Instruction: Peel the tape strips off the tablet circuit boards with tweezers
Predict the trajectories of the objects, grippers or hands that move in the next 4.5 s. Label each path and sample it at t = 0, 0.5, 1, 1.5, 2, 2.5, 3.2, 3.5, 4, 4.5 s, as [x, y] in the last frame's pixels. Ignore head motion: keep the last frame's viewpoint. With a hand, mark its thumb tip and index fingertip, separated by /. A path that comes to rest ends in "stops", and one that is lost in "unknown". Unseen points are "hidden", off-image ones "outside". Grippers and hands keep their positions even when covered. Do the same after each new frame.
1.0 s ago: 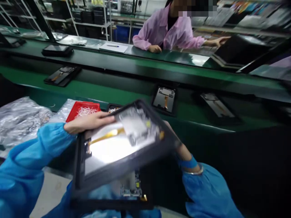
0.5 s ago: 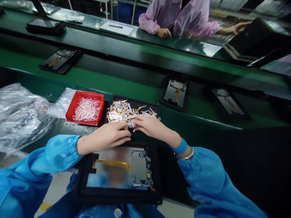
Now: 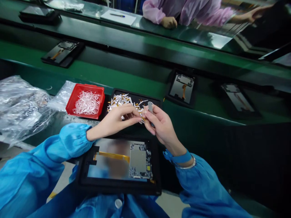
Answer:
metal tweezers: [151, 111] [152, 122] [152, 131] [153, 140] [159, 135] [165, 130] stops
white and amber adhesive strip: [142, 114] [139, 132] [141, 142] [138, 141] [142, 142] hidden hidden hidden hidden hidden
left hand: [143, 120]/[139, 123] [138, 132]/[133, 136] [102, 114]/[108, 107] [129, 138]/[134, 138] [133, 141]/[139, 140] [139, 145]/[147, 139] [139, 144]/[147, 140] [138, 144]/[147, 140] [138, 145]/[147, 140] [137, 147]/[147, 141]
right hand: [144, 111]/[145, 115] [148, 130]/[140, 131] [151, 145]/[143, 142] [146, 140]/[144, 141] [159, 142]/[151, 135] [154, 135]/[161, 129] [155, 135]/[164, 130] [154, 136]/[163, 130] [155, 134]/[163, 129] [155, 133]/[163, 130]

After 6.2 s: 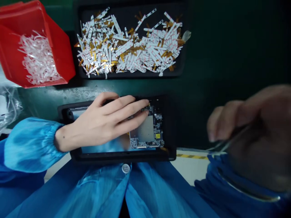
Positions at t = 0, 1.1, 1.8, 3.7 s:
open tablet in black tray: [119, 130] [111, 129] [112, 132] [118, 135]
metal tweezers: [230, 139] [171, 166] [165, 177] outside
left hand: [130, 120]/[145, 112] [154, 149]/[152, 144] [144, 141]/[139, 141] [135, 104]/[145, 97]
right hand: [269, 111]/[244, 136] [163, 155]/[166, 156] [161, 159]/[158, 159] [275, 48]/outside

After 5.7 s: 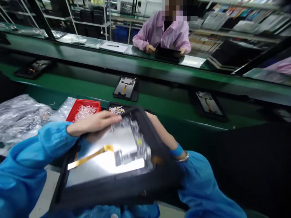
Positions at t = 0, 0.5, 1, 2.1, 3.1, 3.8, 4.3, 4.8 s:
open tablet in black tray: [116, 160] [110, 172] stops
metal tweezers: hidden hidden [139, 113] [138, 148] [140, 150] [147, 144] [153, 140] [148, 137]
white and amber adhesive strip: hidden hidden [129, 116] [130, 147] [125, 148] [128, 149] hidden hidden
left hand: [124, 119]/[117, 127] [121, 133]/[118, 135] [125, 119]/[124, 120] unknown
right hand: [134, 123]/[134, 124] [125, 117]/[127, 117] [128, 114]/[133, 118] [138, 151]/[131, 151] [132, 151]/[132, 149] [134, 150]/[133, 150] [152, 136]/[149, 143] [140, 141]/[146, 137]

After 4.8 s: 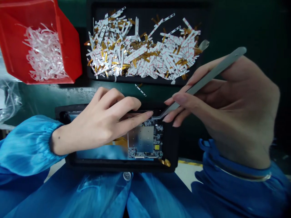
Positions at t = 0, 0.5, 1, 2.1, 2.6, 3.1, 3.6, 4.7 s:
open tablet in black tray: [118, 139] [119, 139] [119, 137] [117, 138] [116, 138] [116, 133] [115, 131] [111, 131]
metal tweezers: [200, 85] [203, 81] [204, 82] hidden [181, 193] [168, 197] [161, 191] [156, 179]
left hand: [132, 119]/[151, 111] [132, 123]/[149, 114] [127, 124]/[141, 116] [132, 120]/[143, 116] [153, 124]/[157, 115] [158, 157]/[158, 156] [144, 160]/[149, 158] [136, 154]/[146, 153]
right hand: [170, 97]/[193, 83] [169, 95]/[196, 82] [170, 96]/[196, 81] [185, 194]/[171, 179] [162, 166]/[165, 169] [160, 170]/[159, 171] [160, 171]/[157, 170] [156, 168]/[154, 166]

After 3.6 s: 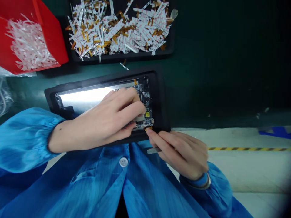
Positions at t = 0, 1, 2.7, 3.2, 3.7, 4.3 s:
open tablet in black tray: [107, 109] [104, 111] [168, 26] hidden hidden hidden
open tablet in black tray: hidden hidden hidden hidden [118, 65] [116, 122]
metal tweezers: [156, 150] [149, 140] hidden hidden hidden hidden
left hand: [134, 120]/[139, 119] [128, 120]/[137, 118] unknown
right hand: [153, 135]/[150, 133] [149, 132]/[146, 130] unknown

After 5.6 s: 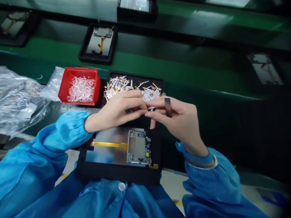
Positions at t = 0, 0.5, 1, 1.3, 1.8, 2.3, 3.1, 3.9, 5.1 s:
open tablet in black tray: [121, 151] [121, 151] [121, 151] [122, 152] [122, 150] [121, 151] [121, 150] [122, 147] [122, 146]
metal tweezers: [168, 109] [159, 131] [155, 132] [156, 127] [179, 123] [163, 115] [166, 116] [170, 164] [151, 193]
white and amber adhesive strip: [148, 110] [140, 126] [138, 127] [138, 127] [142, 127] [144, 129] [143, 127] hidden [145, 131]
left hand: [147, 113]/[144, 117] [105, 101]/[93, 106] [130, 130]/[135, 127] [130, 132]/[135, 127] [133, 132]/[141, 127] [134, 138]/[139, 137] [134, 138]/[143, 135] [133, 136]/[145, 134] [148, 154]/[147, 159]
right hand: [144, 114]/[145, 108] [149, 127]/[145, 128] [149, 129]/[140, 128] [147, 128]/[140, 126] [179, 113]/[169, 124] [151, 122]/[160, 116] [152, 122]/[163, 118] [179, 163]/[165, 157] [151, 175]/[147, 171]

